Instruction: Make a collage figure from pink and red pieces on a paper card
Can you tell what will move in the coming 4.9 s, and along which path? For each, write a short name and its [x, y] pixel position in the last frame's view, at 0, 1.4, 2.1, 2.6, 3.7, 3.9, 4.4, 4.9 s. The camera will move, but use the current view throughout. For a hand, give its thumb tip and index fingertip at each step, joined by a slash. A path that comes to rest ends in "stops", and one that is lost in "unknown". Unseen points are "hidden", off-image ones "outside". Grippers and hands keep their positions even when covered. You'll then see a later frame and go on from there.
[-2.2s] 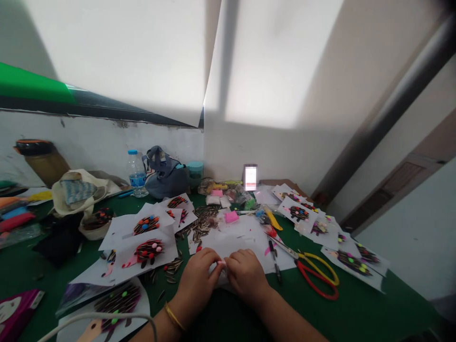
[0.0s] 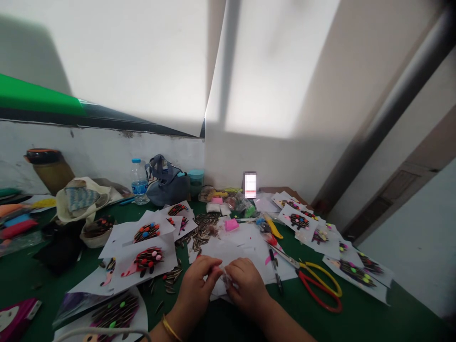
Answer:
left hand: [220, 268]/[222, 265] [193, 255]/[219, 244] [183, 249]/[215, 240] [192, 251]/[223, 250] [203, 251]/[227, 251] [226, 267]/[229, 269] [228, 269]/[230, 274] [228, 272]/[227, 262]
right hand: [228, 280]/[224, 279] outside/[186, 279] outside/[194, 279] outside/[194, 282] [222, 278]/[218, 272] [229, 271]/[224, 266] [225, 275]/[223, 265] [226, 269]/[223, 269]

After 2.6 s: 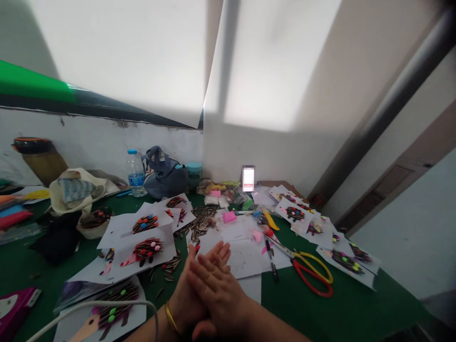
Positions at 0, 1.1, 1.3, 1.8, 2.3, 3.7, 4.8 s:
small light pink clay piece: hidden [218, 265] [223, 259] [223, 259] [224, 258] [221, 256] [223, 253]
left hand: [190, 242]/[220, 240] [202, 242]/[225, 241] [223, 257]/[226, 259] [226, 259]/[227, 263] [226, 261]/[224, 252] [225, 258]/[222, 260] [224, 256]/[224, 256]
right hand: outside/[192, 271] [220, 267]/[216, 261] [226, 261]/[221, 256] [223, 264]/[221, 255] [224, 259]/[221, 258] [227, 255]/[223, 256] [228, 254]/[226, 247]

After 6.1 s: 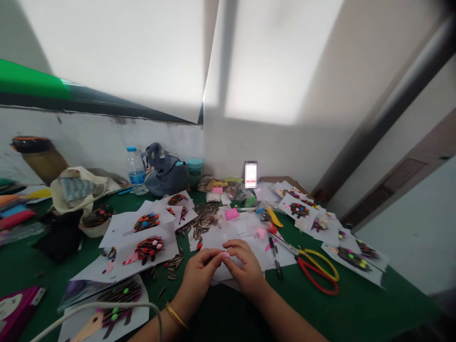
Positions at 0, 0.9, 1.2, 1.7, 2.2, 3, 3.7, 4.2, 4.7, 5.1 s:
small light pink clay piece: [225, 255] [222, 254] [222, 254] [228, 264] [227, 262] [226, 257] [227, 259] [226, 257] [236, 247] [232, 268]
left hand: [226, 255]/[226, 254] [228, 256]/[226, 251] [224, 253]/[223, 259] [229, 259]/[229, 268] [229, 259]/[223, 272] [230, 258]/[228, 263] [228, 257]/[224, 263] [228, 257]/[225, 261] [223, 263]/[224, 254] [222, 272]/[225, 267]
right hand: [225, 257]/[223, 257] [229, 254]/[227, 257] [227, 260]/[227, 246] [220, 272]/[220, 261] [222, 274]/[221, 254] [230, 254]/[229, 256] [230, 255]/[230, 256] [230, 253]/[228, 255] [239, 244]/[240, 244] [233, 261]/[233, 260]

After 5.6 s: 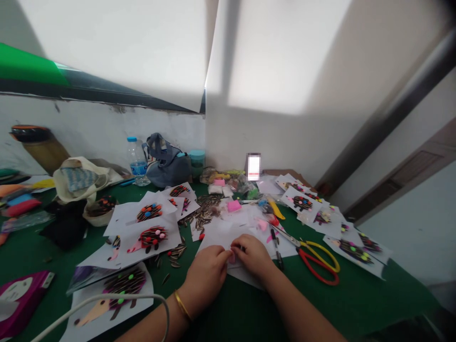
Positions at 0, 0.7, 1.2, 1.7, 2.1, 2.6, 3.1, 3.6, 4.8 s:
right hand: [234, 248]/[231, 250] [241, 245]/[233, 242] [240, 253]/[230, 247] [241, 253]/[231, 246] [242, 253]/[231, 246] [241, 252]/[231, 245] [240, 254]/[229, 245] [240, 253]/[229, 244] [244, 251]/[231, 240]

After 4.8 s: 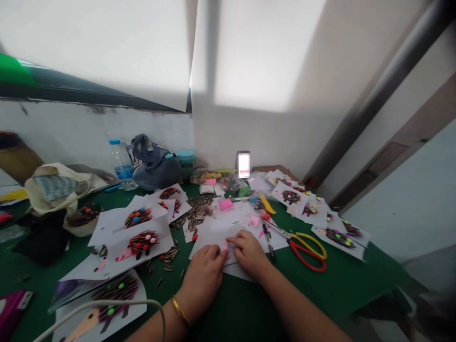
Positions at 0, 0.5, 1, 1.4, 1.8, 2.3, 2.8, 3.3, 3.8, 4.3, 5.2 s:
left hand: [219, 266]/[230, 252] [219, 264]/[230, 252] [219, 264]/[226, 250] [216, 259]/[224, 249] [215, 259]/[223, 252] [216, 261]/[224, 251] [216, 259]/[223, 251] [216, 259]/[223, 253] [216, 259]/[223, 252] [217, 260]/[223, 253] [226, 253]/[223, 250]
right hand: [238, 248]/[225, 239] [239, 251]/[226, 242] [238, 255]/[224, 248] [237, 256]/[224, 248] [236, 256]/[223, 249] [239, 255]/[225, 246] [236, 256]/[222, 250] [236, 257]/[222, 252] [236, 256]/[222, 246] [237, 256]/[223, 251] [243, 255]/[228, 247]

